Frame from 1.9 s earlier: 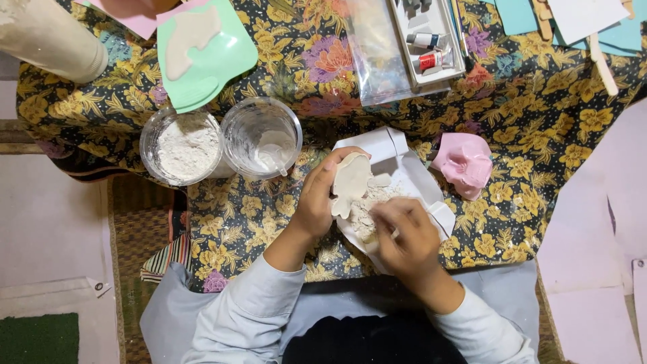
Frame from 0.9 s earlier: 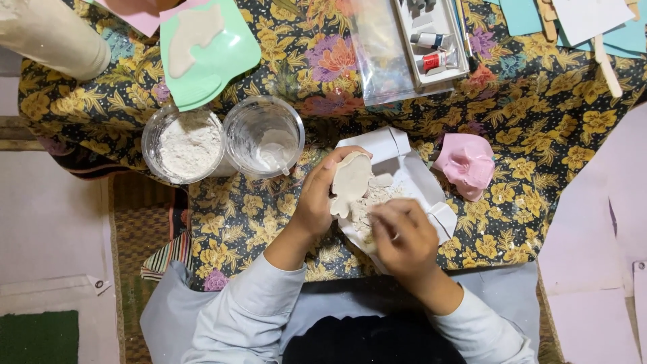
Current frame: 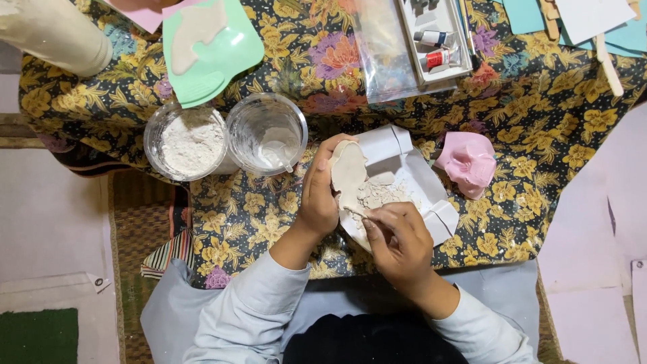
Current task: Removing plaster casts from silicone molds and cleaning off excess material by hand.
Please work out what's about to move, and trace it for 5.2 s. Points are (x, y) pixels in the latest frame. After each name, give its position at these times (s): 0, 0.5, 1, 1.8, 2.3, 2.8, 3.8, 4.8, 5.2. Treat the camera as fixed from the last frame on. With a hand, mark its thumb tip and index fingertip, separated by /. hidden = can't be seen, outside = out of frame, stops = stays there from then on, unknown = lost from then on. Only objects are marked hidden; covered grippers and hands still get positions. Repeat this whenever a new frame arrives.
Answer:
off-white plaster cast: (348, 174) (344, 173) (347, 176) (356, 179) (357, 181) (362, 187) (361, 189) (363, 196) (356, 194)
thin wooden scraping stick: (366, 217) (365, 215) (366, 218) (376, 206) (384, 202) (393, 194) (400, 195) (401, 190) (389, 201)
left hand: (325, 160)/(357, 138) (317, 168)/(348, 134) (320, 172)/(344, 134) (332, 173)/(366, 146) (334, 170)/(369, 143) (341, 174)/(377, 156) (340, 174)/(379, 157) (350, 175)/(391, 166) (340, 170)/(382, 160)
right hand: (368, 218)/(366, 213) (366, 219)/(364, 212) (368, 221)/(365, 216) (377, 205)/(374, 201) (386, 200)/(383, 197) (395, 195)/(395, 191) (403, 196)/(401, 190) (404, 187)/(405, 185) (391, 198)/(392, 196)

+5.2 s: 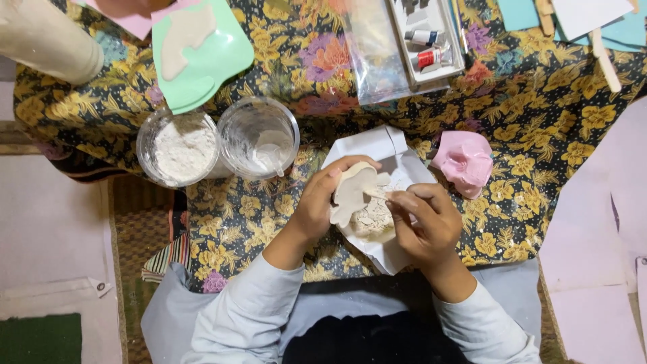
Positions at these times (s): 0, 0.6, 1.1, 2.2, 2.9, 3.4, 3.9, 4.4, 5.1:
off-white plaster cast: (353, 193) (357, 193) (359, 194) (370, 197) (369, 196) (371, 197) (369, 198) (366, 196) (364, 196)
thin wooden scraping stick: (387, 199) (388, 196) (389, 198) (402, 196) (396, 192) (391, 196) (399, 187) stops
left hand: (336, 168)/(379, 158) (342, 173)/(381, 162) (345, 172)/(383, 161) (357, 177)/(392, 164) (356, 175)/(392, 163) (359, 178)/(395, 168) (357, 178)/(392, 168) (353, 176)/(389, 164) (351, 177)/(388, 164)
right hand: (389, 197)/(390, 195) (391, 194)/(392, 192) (390, 194)/(390, 192) (395, 189)/(394, 188) (393, 188)/(393, 186) (391, 194)/(390, 193) (399, 183)/(398, 182) (394, 187)/(394, 181) (389, 190)/(388, 187)

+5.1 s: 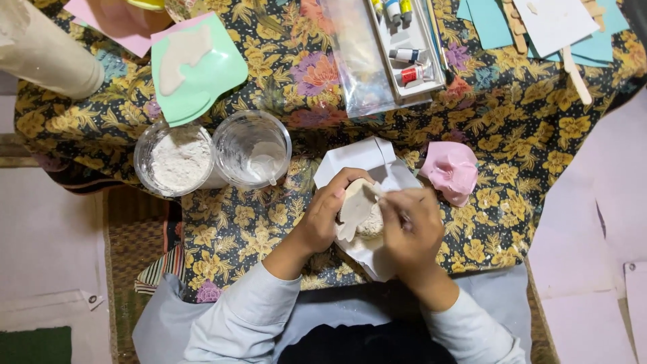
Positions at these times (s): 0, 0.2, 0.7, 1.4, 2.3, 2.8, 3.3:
off-white plaster cast: (356, 207) (356, 208) (363, 214) (367, 206) (331, 186) (324, 189) (319, 187)
thin wooden scraping stick: (386, 200) (384, 204) (414, 185) (420, 193) (360, 213) (356, 216) (348, 222)
left hand: (343, 190)/(377, 177) (343, 192)/(378, 179) (352, 199)/(378, 178) (379, 235)/(380, 176) (309, 186)/(336, 169) (306, 193)/(329, 171) (300, 192)/(323, 166)
right hand: (379, 202)/(379, 199) (384, 202)/(379, 203) (409, 196)/(404, 171) (396, 199)/(376, 192) (363, 220)/(362, 209) (355, 224)/(355, 216) (351, 232)/(351, 222)

